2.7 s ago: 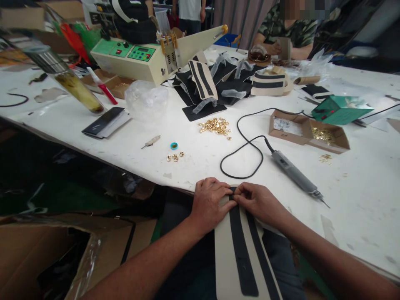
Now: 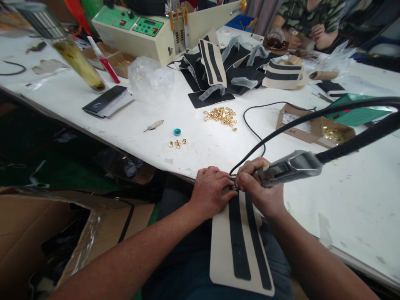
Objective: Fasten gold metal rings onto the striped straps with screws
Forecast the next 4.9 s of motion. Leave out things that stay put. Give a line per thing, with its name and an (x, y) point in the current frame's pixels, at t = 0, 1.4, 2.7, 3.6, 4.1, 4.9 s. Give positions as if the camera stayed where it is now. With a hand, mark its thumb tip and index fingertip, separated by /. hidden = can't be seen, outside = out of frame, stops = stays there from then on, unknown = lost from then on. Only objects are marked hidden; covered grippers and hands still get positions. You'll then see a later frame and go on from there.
beige and black striped panel: (241, 238) (240, 229) (247, 206) (202, 166) (211, 171) (213, 165)
gray electric screwdriver: (284, 169) (309, 140) (291, 171) stops
left hand: (236, 191)/(234, 185) (235, 193)/(235, 187) (203, 204)/(232, 196) (196, 192)/(204, 182) (206, 188)/(208, 175) (202, 165)/(206, 159)
right hand: (239, 174)/(247, 177) (273, 153)/(263, 151) (259, 213)/(249, 206) (212, 203)/(216, 206) unknown

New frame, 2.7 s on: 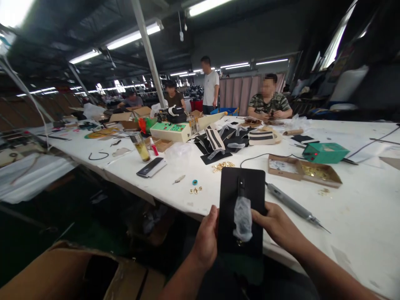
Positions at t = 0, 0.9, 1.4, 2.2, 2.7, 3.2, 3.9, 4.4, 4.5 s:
beige and black striped panel: (241, 212) (216, 197) (221, 197) (222, 195) (221, 204) (193, 245) (191, 235) (222, 227) (227, 227)
gold metal ring: (200, 189) (200, 189) (200, 189) (200, 189) (200, 189) (200, 189) (202, 189) (221, 211) (227, 211)
left hand: (217, 207)/(234, 210) (214, 204)/(219, 207) (218, 202)/(221, 203) (216, 193)/(218, 193) (213, 206)/(217, 203) (178, 227)/(180, 227) (182, 218)/(186, 218) (213, 214)/(216, 212) (219, 217)/(221, 213)
right hand: (246, 213)/(247, 219) (226, 226)/(230, 230) unknown

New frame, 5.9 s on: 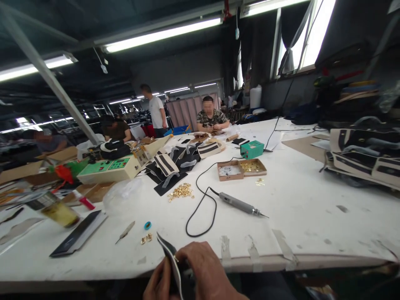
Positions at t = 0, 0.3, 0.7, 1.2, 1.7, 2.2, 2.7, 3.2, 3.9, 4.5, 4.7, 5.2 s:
beige and black striped panel: (176, 271) (193, 292) outside (220, 298) outside (224, 296) (226, 299) (219, 263) (224, 294) (223, 295) stops
right hand: (174, 291)/(174, 268) (188, 272)/(187, 271) (201, 257)/(201, 264) (212, 247)/(216, 252) (214, 242)/(217, 245) (214, 241)/(217, 244) (214, 240)/(214, 243) (219, 225)/(218, 222) (275, 195)/(279, 196) (266, 194)/(270, 195) (223, 231)/(228, 235) (212, 246)/(214, 249)

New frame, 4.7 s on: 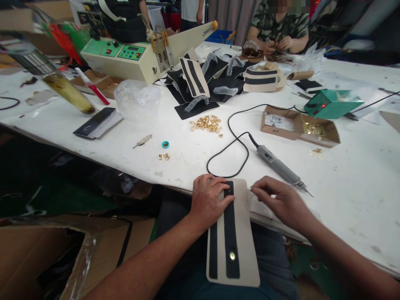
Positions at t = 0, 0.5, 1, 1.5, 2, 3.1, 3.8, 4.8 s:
gray electric screwdriver: (279, 166) (279, 166) (279, 166) (279, 166) (300, 143) (261, 165) (260, 164) (268, 162)
right hand: (258, 187)/(259, 192) (231, 191)/(232, 193) (229, 189)/(235, 192) (266, 171)/(275, 160) (298, 147)/(286, 146) (225, 175)/(233, 179) (226, 175)/(235, 179) (271, 170)/(272, 158)

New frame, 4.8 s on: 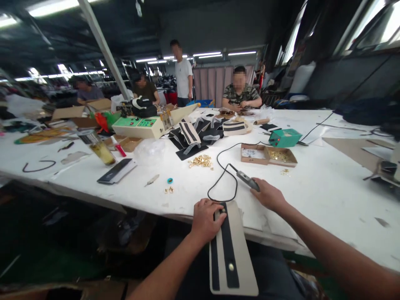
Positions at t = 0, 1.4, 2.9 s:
beige and black striped panel: (230, 248) (195, 190) (206, 200)
left hand: (224, 214)/(225, 210) (197, 200)/(203, 204) (201, 194)/(205, 197)
right hand: (253, 188)/(252, 179) (212, 213)/(212, 209) (226, 216)/(220, 208)

